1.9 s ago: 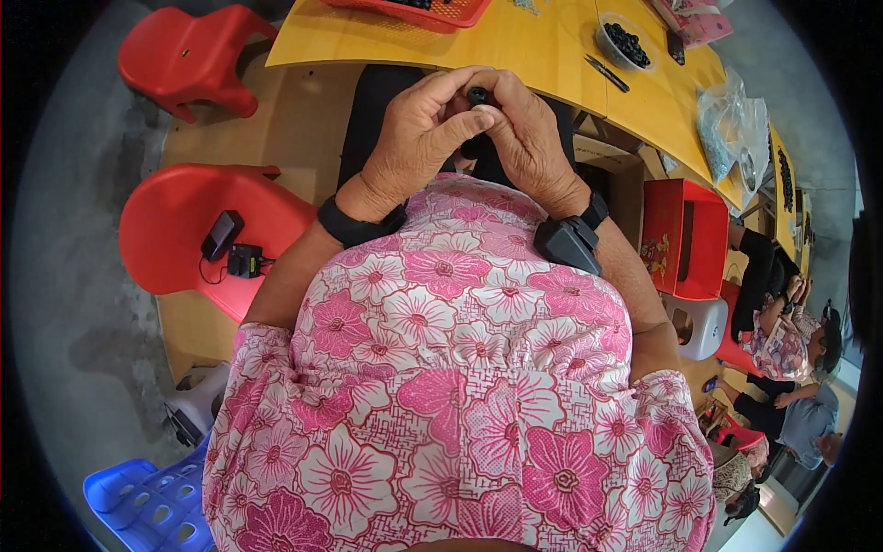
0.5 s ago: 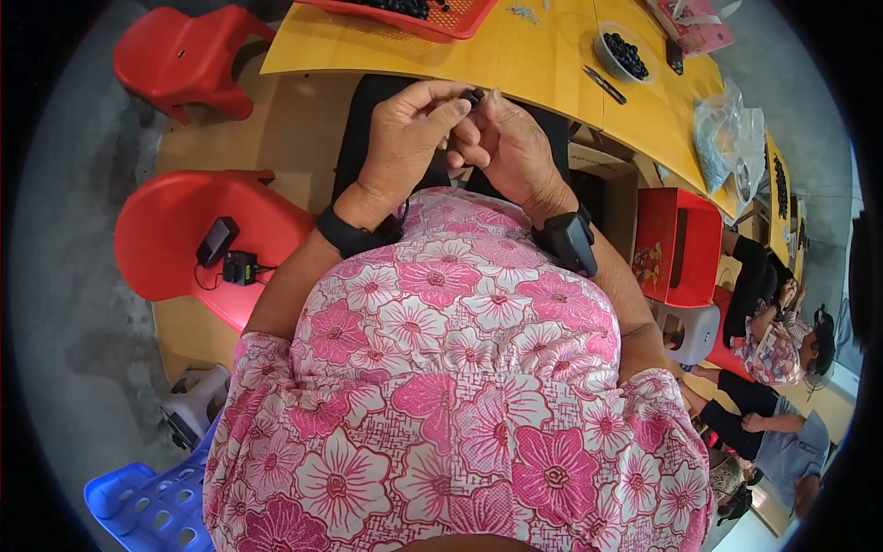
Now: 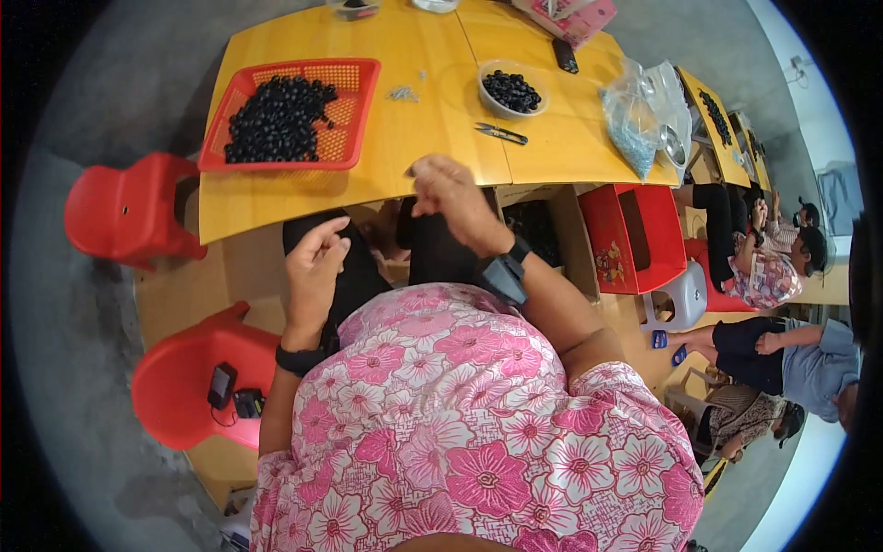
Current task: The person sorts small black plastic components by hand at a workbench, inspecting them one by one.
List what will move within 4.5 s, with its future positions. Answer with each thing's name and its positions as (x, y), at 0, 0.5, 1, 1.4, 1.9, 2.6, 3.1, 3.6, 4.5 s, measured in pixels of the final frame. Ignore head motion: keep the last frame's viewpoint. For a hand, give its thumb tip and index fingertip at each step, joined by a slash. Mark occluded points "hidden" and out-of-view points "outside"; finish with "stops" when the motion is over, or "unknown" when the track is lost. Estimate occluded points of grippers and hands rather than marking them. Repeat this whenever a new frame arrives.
round black plastic shell: hidden hidden hidden hidden (320, 149) (349, 202) (381, 222) (366, 223) (350, 233)
left hand: (345, 241)/(343, 219) (321, 238)/(322, 220) (321, 242)/(322, 224) (307, 260)/(308, 244) (302, 261)/(303, 246) (328, 236)/(336, 220) (361, 226)/(378, 226) (348, 226)/(367, 224) (338, 232)/(358, 221)
right hand: (420, 164)/(413, 177) (525, 76)/(517, 85) (375, 122)/(370, 116) (324, 131)/(318, 129) (328, 144)/(320, 141) (356, 207)/(343, 197) (388, 220)/(375, 217) (372, 221)/(357, 216) (361, 233)/(345, 224)

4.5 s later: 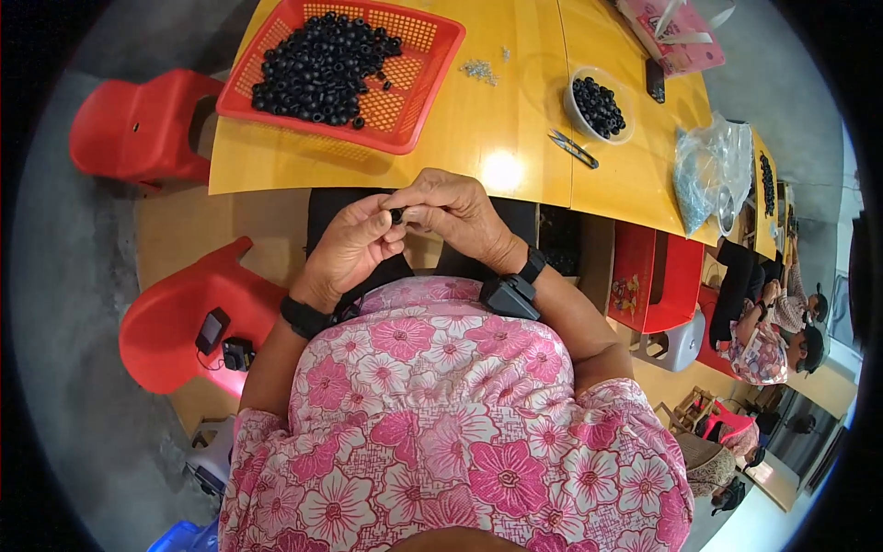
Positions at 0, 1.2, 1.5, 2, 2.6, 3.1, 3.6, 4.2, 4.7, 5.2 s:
round black plastic shell: (396, 215) (354, 201) (352, 200) (352, 200) (351, 200) (355, 197) (376, 195) (402, 205) (400, 211) (388, 204)
tiny silver metal piece: hidden hidden (491, 95) (489, 95) (492, 92) hidden hidden (407, 200) (405, 207) hidden
left hand: (383, 212)/(406, 201) (350, 204)/(358, 196) (349, 205)/(355, 195) unknown
right hand: (408, 219)/(393, 204) (490, 99)/(492, 91) (493, 103)/(499, 91) (495, 102)/(501, 100) (500, 101)/(500, 97) (498, 105)/(499, 101) (501, 120)/(495, 106) (415, 201)/(403, 176) (412, 206)/(401, 178) (400, 217)/(388, 192)

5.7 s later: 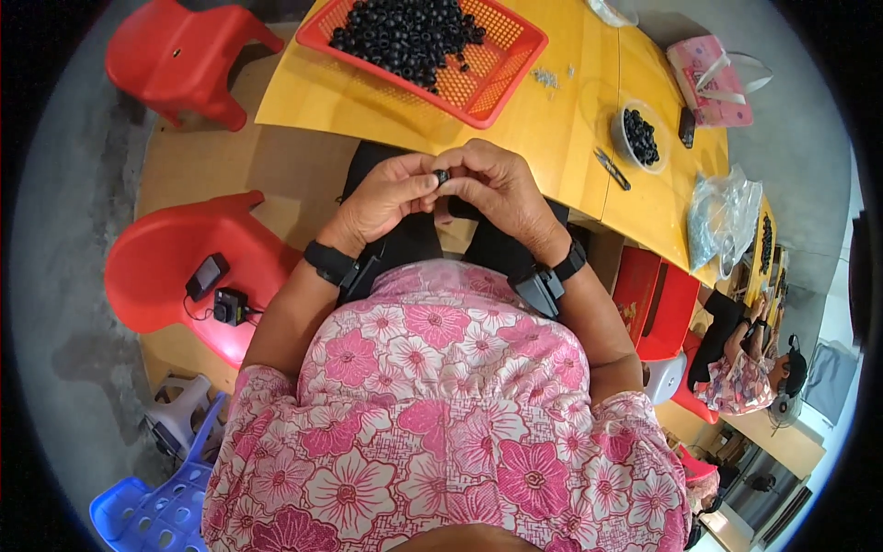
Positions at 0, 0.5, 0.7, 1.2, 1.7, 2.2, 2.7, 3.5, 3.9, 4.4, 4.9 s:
round black plastic shell: (440, 177) (424, 168) (423, 170) (422, 169) (441, 173) (479, 200) (475, 199) stops
small black plastic insert: (464, 68) (464, 68) (470, 73) (480, 96) (498, 138) (505, 191) (491, 194) (488, 196) (487, 199) stops
left hand: (434, 175)/(443, 178) (415, 168)/(421, 168) (416, 171)/(421, 171) (414, 172)/(420, 169) (430, 176)/(439, 168) (472, 205)/(479, 196) (471, 205)/(474, 199) unknown
right hand: (447, 182)/(441, 167) (486, 65)/(477, 57) (480, 71)/(471, 64) (472, 67)/(469, 61) (499, 145)/(505, 136) (513, 195)/(511, 178) (498, 198)/(498, 180) (495, 196)/(494, 186) (493, 197)/(492, 189) stops

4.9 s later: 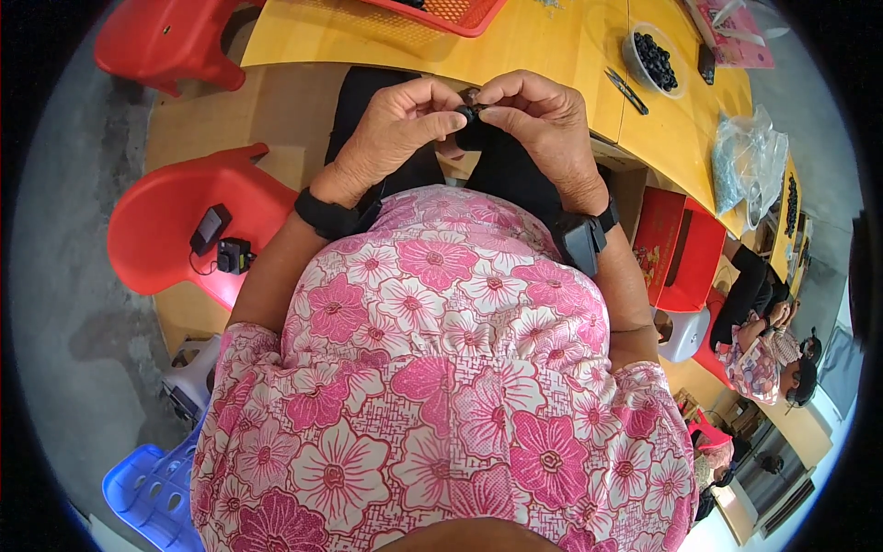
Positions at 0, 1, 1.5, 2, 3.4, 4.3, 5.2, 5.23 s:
left hand: (462, 120)/(464, 114) (460, 117)/(465, 112) (458, 114)/(465, 107) (457, 112)/(462, 105) (456, 110)/(461, 105) (450, 104)/(457, 99) (454, 112)/(459, 104) (454, 113)/(458, 105)
right hand: (486, 108)/(482, 99) (481, 111)/(475, 92) (476, 109)/(469, 98) (476, 112)/(474, 98) (477, 108)/(469, 93) (474, 103)/(474, 92) (481, 101)/(462, 93) (480, 101)/(459, 92)

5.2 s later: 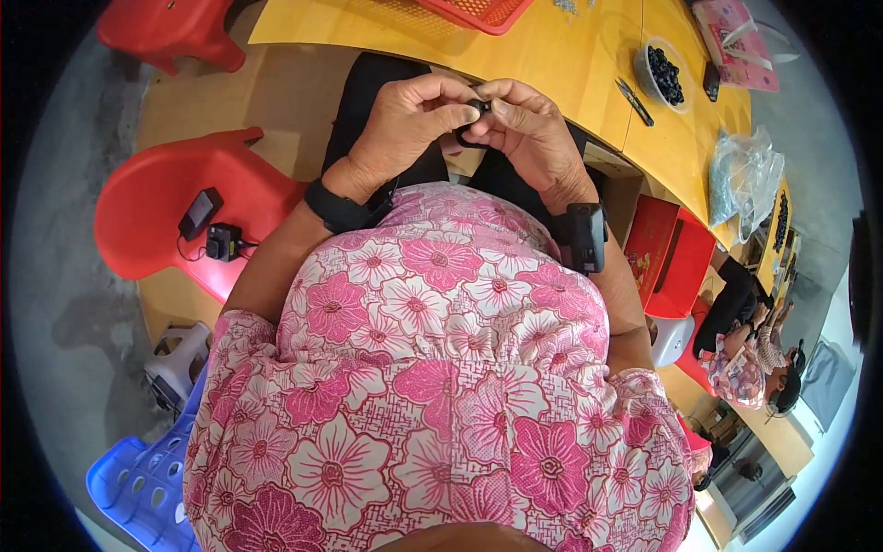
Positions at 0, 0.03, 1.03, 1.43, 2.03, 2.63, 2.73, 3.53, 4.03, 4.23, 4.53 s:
round black plastic shell: (476, 108) (476, 108) (471, 103) (470, 102) (473, 99) (466, 98) (467, 98) (484, 88) (474, 93) (476, 96) hidden
left hand: (471, 110)/(476, 102) (471, 111)/(475, 102) (465, 112)/(472, 98) (463, 112)/(469, 96) (460, 105)/(469, 90) (476, 105)/(481, 91) (476, 108)/(481, 93) (475, 100)/(488, 80) (469, 98)/(479, 84) (474, 95)/(486, 82) (464, 111)/(471, 108)
right hand: (498, 101)/(479, 91) (497, 100)/(476, 90) (487, 98)/(468, 74) (492, 94)/(466, 101) (496, 91)/(468, 101) (480, 100)/(455, 100) (478, 102)/(456, 100) (501, 85)/(473, 91) (495, 87)/(470, 98) (489, 90)/(468, 100) (455, 121)/(447, 112)

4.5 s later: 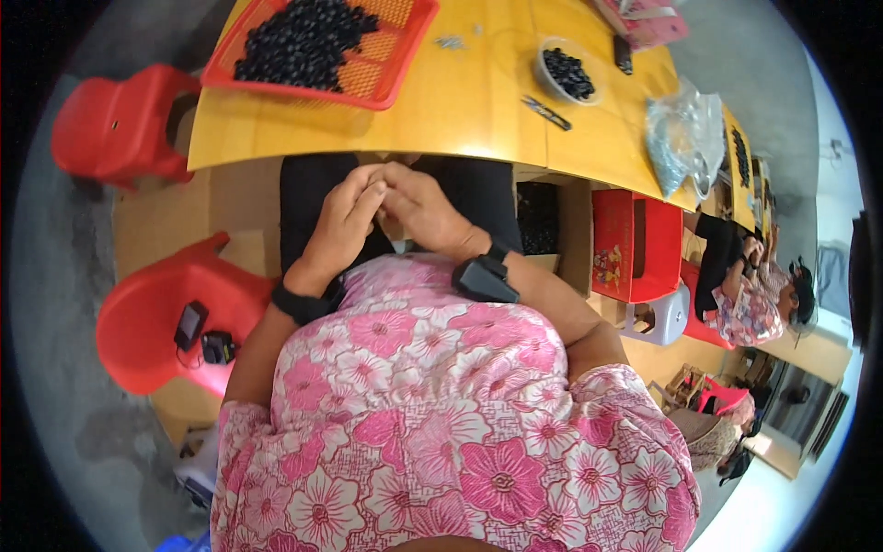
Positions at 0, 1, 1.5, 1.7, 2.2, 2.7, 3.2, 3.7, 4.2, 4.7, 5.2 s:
round black plastic shell: hidden hidden hidden hidden (351, 72) (395, 141) (401, 177) (393, 169) (377, 169) (348, 163) (356, 166)
tiny silver metal piece: hidden hidden hidden hidden hidden hidden hidden hidden hidden (466, 59) (428, 97)
left hand: (382, 186)/(391, 178) (346, 170)/(358, 155) (350, 167)/(362, 153) (350, 167)/(362, 155) (350, 169)/(361, 155) (357, 164)/(367, 156) (384, 177)/(393, 182) (379, 168)/(394, 173) (366, 168)/(378, 165) (339, 161)/(352, 162) (345, 165)/(357, 162)
right hand: (380, 196)/(371, 189) (553, 54)/(563, 49) (357, 65)/(348, 58) (355, 88)/(345, 82) (360, 77)/(347, 71) (409, 146)/(391, 130) (413, 175)/(396, 175) (400, 175)/(390, 158) (397, 177)/(391, 150) (466, 68)/(474, 62) (462, 76)/(468, 78)

